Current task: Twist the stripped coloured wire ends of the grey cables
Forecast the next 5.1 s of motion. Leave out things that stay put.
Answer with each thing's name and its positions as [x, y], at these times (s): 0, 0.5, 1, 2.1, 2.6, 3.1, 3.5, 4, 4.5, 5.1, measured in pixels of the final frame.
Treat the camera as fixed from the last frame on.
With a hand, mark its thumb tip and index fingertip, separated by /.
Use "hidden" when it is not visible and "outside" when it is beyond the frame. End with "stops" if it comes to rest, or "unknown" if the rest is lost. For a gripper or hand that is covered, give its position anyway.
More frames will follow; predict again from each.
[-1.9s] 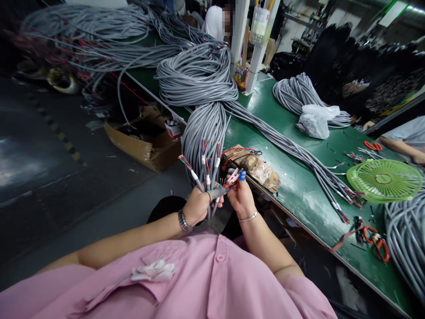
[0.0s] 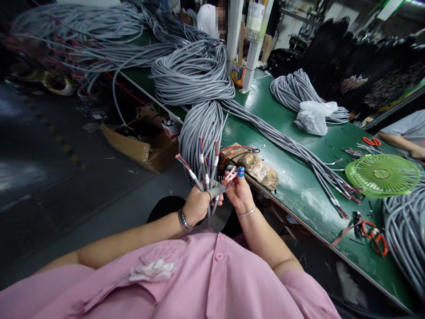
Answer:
right hand: [240, 166]/[232, 171] [244, 168]/[231, 172] [224, 192]/[224, 190] [240, 171]/[232, 177] [242, 168]/[232, 172] [242, 170]/[231, 173] [227, 185]/[225, 186] [225, 192]/[227, 192] [229, 187]/[231, 188] [235, 177]/[228, 182]

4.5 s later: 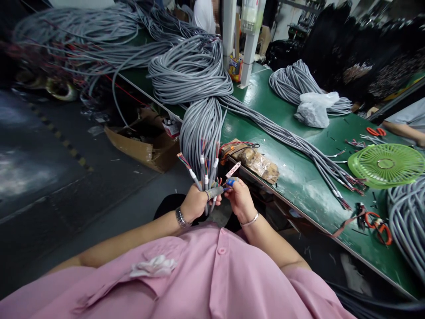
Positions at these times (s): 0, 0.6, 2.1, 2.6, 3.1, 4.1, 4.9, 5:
left hand: [222, 191]/[219, 190] [223, 185]/[220, 186] [223, 181]/[219, 182] [221, 185]/[217, 185] [220, 194]/[216, 196] [221, 193]/[218, 194] stops
right hand: [230, 182]/[232, 183] [235, 172]/[229, 177] [239, 166]/[233, 169] [242, 164]/[231, 169] [221, 187]/[222, 185] [226, 185]/[227, 183] [221, 186]/[223, 186] [222, 186]/[223, 186]

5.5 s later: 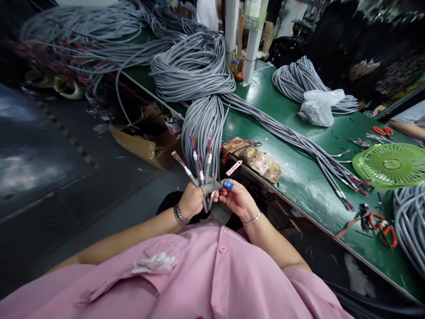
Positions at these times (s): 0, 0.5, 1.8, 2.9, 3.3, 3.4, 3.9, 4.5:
left hand: [219, 185]/[217, 189] [220, 188]/[215, 191] [223, 193]/[218, 195] [220, 183]/[216, 187] [223, 177]/[221, 181] [224, 177]/[222, 182] [224, 181]/[222, 183] [221, 182]/[219, 184]
right hand: [225, 183]/[224, 185] [229, 178]/[229, 180] [225, 188]/[226, 187] [244, 165]/[232, 172] [240, 162]/[233, 168] [240, 163]/[234, 168] [239, 164]/[233, 168] [245, 164]/[232, 170]

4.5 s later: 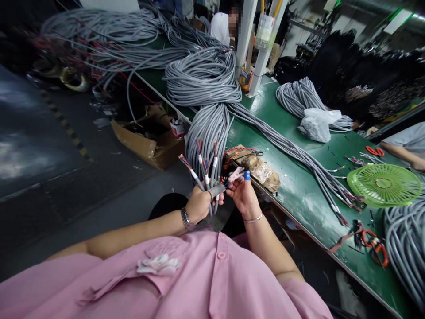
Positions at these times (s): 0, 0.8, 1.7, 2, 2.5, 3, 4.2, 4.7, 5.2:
bunch of grey cables with stripped coloured wire ends: [207, 182] [208, 188] [214, 181] [213, 181] [210, 184] [207, 180] [204, 193] [167, 213] [165, 209]
left hand: [223, 188]/[221, 190] [224, 197]/[221, 197] [230, 188]/[227, 189] [230, 188]/[226, 190] [227, 190]/[223, 191] [224, 186]/[220, 188] [223, 202]/[225, 196] [177, 198]/[189, 192] [178, 198]/[187, 195]
right hand: [247, 172]/[234, 177] [227, 191]/[227, 191] [246, 173]/[235, 177] [245, 170]/[237, 175] [251, 172]/[236, 174] [244, 173]/[237, 179] [244, 193]/[238, 193] [228, 215]/[225, 211] [183, 242]/[187, 240]

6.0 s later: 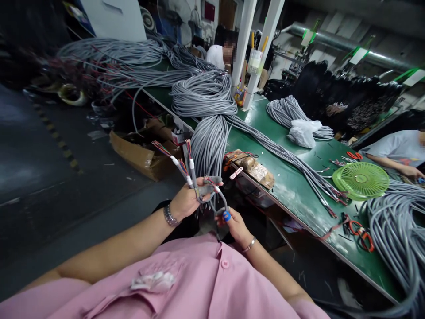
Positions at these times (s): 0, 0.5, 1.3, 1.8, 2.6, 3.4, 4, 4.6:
bunch of grey cables with stripped coloured wire ends: [196, 184] [202, 191] [210, 193] [206, 188] [206, 184] stops
left hand: [214, 189]/[219, 180] [219, 195]/[219, 196] [224, 208]/[223, 210] [223, 194]/[217, 201] [223, 189]/[220, 191] [226, 192]/[221, 196] [222, 187]/[219, 189] [225, 189]/[221, 192]
right hand: [226, 213]/[218, 216] [210, 231]/[210, 227] [229, 195]/[227, 197] [228, 190]/[226, 190] [229, 192]/[228, 194] [229, 187]/[227, 188] [228, 187]/[227, 190] [231, 185]/[229, 185]

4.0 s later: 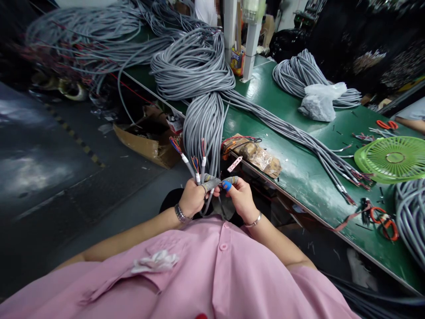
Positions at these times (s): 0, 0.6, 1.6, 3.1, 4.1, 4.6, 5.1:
bunch of grey cables with stripped coloured wire ends: [200, 179] [201, 182] [203, 174] [205, 171] [203, 172] [205, 173] [207, 183]
left hand: [218, 182]/[216, 185] [221, 186]/[218, 188] [221, 181]/[218, 185] [225, 176]/[222, 180] [223, 174]/[219, 177] [225, 176]/[221, 178] [227, 189]/[224, 188]
right hand: [224, 184]/[225, 185] [227, 182]/[225, 180] [241, 164]/[230, 169] [245, 161]/[234, 166] [242, 163]/[234, 167] [244, 158]/[232, 164] [228, 181]/[228, 182]

